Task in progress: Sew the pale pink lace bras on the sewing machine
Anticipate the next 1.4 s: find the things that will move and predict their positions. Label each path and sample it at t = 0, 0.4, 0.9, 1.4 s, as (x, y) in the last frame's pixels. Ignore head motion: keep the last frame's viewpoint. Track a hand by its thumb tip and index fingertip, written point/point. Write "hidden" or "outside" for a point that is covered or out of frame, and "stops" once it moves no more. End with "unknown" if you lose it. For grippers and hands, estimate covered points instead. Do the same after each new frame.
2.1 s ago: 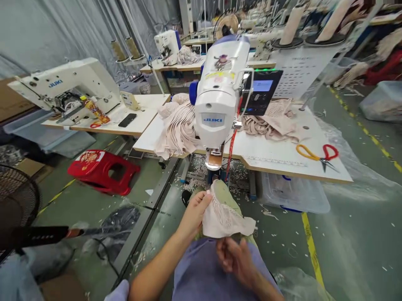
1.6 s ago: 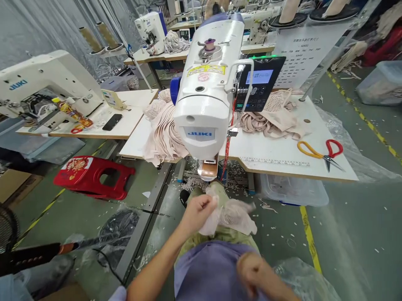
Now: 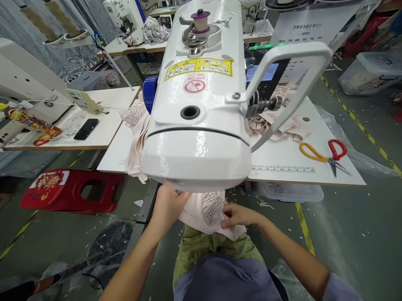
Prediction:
pale pink lace bra: (209, 211) (216, 206) (228, 238) (220, 236)
left hand: (191, 188)/(178, 201) (187, 188)/(181, 196) (262, 286)/(258, 251) (217, 217)/(195, 227)
right hand: (224, 227)/(216, 223) (240, 217)/(236, 224) (246, 276)/(250, 294) (222, 217)/(231, 224)

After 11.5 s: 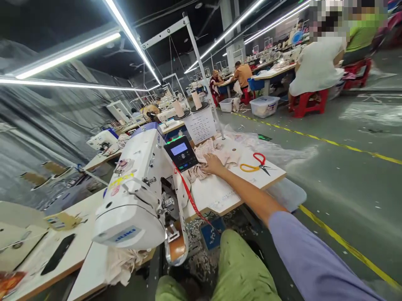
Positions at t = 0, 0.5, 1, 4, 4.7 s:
pale pink lace bra: (215, 156) (204, 134) (245, 291) outside outside
pale pink bra strap: hidden hidden hidden (206, 167) outside
right hand: (202, 167)/(202, 157) (210, 117)/(209, 121) (279, 282)/(248, 272) (203, 159)/(206, 166) (214, 268)/(228, 275)

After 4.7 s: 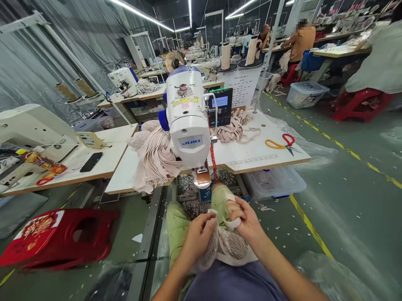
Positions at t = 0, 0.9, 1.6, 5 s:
pale pink lace bra: (227, 244) (224, 234) (213, 188) (209, 184)
pale pink bra strap: (232, 223) (223, 201) (212, 177) hidden
left hand: (214, 220)/(217, 218) (223, 207)/(224, 223) (200, 184)/(203, 180) (201, 188)/(199, 181)
right hand: (234, 196)/(241, 205) (225, 184)/(219, 191) (211, 170)/(212, 172) (205, 163)/(204, 165)

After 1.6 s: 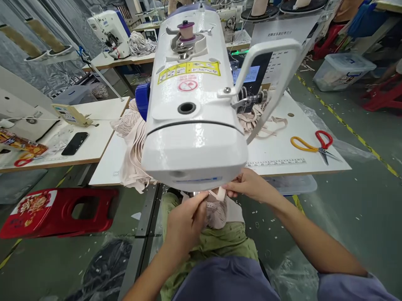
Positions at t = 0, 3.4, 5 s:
pale pink lace bra: (220, 212) (214, 206) (217, 208)
left hand: (202, 204)/(206, 193) (203, 212)/(201, 201) (204, 214)/(201, 197)
right hand: (219, 186)/(220, 187) (211, 171)/(209, 174) (208, 167)/(208, 171)

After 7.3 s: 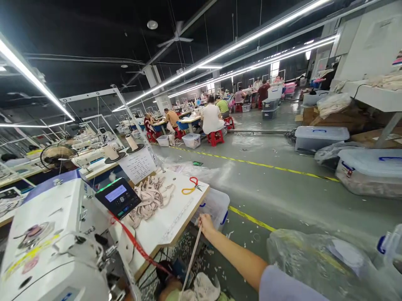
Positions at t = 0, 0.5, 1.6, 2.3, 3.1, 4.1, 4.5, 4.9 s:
right hand: (194, 208)/(193, 211) (159, 300)/(162, 290) outside outside outside outside outside outside

